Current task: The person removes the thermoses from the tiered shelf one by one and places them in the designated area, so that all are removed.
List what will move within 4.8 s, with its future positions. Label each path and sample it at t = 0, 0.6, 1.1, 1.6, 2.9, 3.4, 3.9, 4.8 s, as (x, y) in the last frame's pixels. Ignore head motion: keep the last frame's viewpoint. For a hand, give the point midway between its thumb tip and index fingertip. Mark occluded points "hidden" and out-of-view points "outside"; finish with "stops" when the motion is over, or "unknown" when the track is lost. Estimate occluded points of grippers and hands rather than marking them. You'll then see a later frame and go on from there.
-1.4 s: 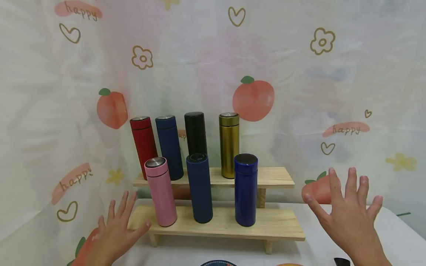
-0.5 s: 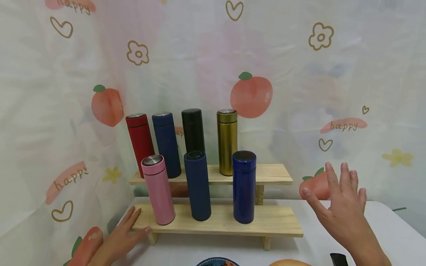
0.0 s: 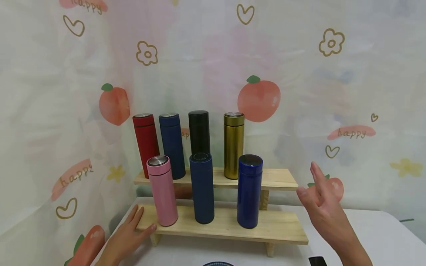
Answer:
glossy royal blue thermos: (249, 191) (249, 191) (249, 190) (249, 190) (271, 184) (291, 180) (315, 177) (318, 187)
right hand: (313, 174) (273, 175) (259, 184) (257, 186) (277, 180) (297, 176) (318, 173) (323, 179)

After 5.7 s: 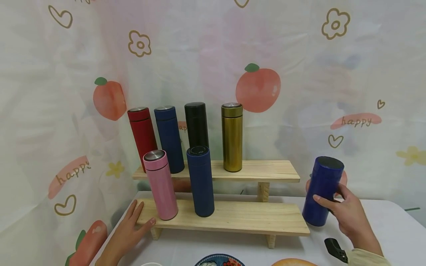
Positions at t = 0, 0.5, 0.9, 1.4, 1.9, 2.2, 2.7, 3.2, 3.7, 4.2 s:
glossy royal blue thermos: (322, 191) (313, 194) (317, 192) (310, 184) (306, 185) (303, 186) (295, 193) stops
right hand: (330, 185) (322, 190) (321, 186) (319, 180) unknown

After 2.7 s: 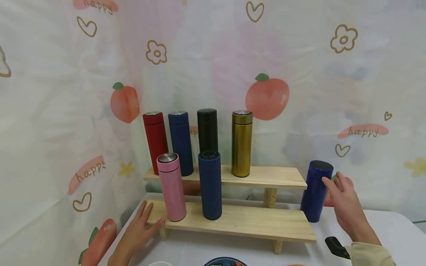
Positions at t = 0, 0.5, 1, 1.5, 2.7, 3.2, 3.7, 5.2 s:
matte navy thermos with dark top: (210, 185) (210, 185) (210, 185) (210, 185) (210, 185) (210, 181) (210, 182) (227, 170)

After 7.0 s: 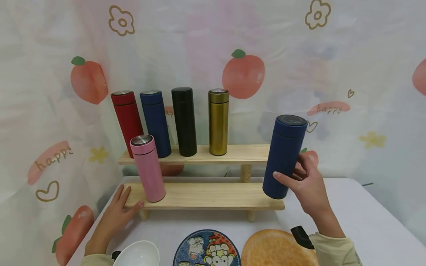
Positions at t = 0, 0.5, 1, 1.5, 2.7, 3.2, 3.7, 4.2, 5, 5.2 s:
matte navy thermos with dark top: (284, 157) (307, 164) (322, 169) (317, 173) (310, 167) (310, 167) (308, 164) stops
right hand: (288, 159) (313, 165) (327, 170) (326, 174) (317, 169) (317, 169) (316, 167) (315, 171) (314, 137) (297, 136)

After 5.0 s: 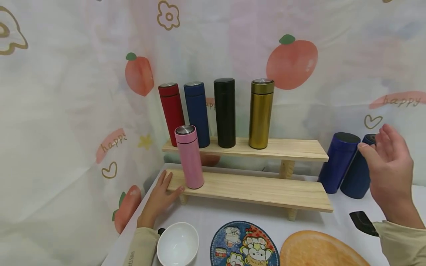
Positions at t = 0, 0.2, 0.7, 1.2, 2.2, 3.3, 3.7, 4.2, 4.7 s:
pink thermos: (190, 157) (190, 157) (190, 157) (190, 157) (190, 157) (190, 157) (190, 159) (201, 158) (215, 158)
right hand: (380, 136) (357, 134) (294, 140) (250, 153) (213, 156) (194, 156) (195, 158) (205, 157) (219, 157)

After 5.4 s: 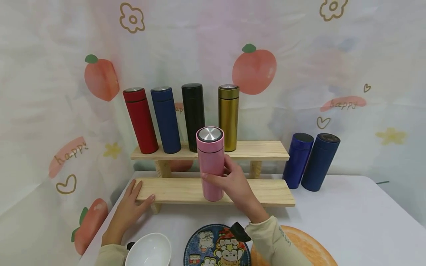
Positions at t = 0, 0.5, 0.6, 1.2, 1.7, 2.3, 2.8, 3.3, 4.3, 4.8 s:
pink thermos: (212, 164) (230, 166) (232, 166) (258, 167) (279, 166) (310, 168) (329, 173) (343, 179) (357, 170) (349, 165)
right hand: (215, 164) (233, 165) (235, 166) (261, 165) (282, 164) (310, 166) (329, 170) (346, 175) (364, 168) (356, 164)

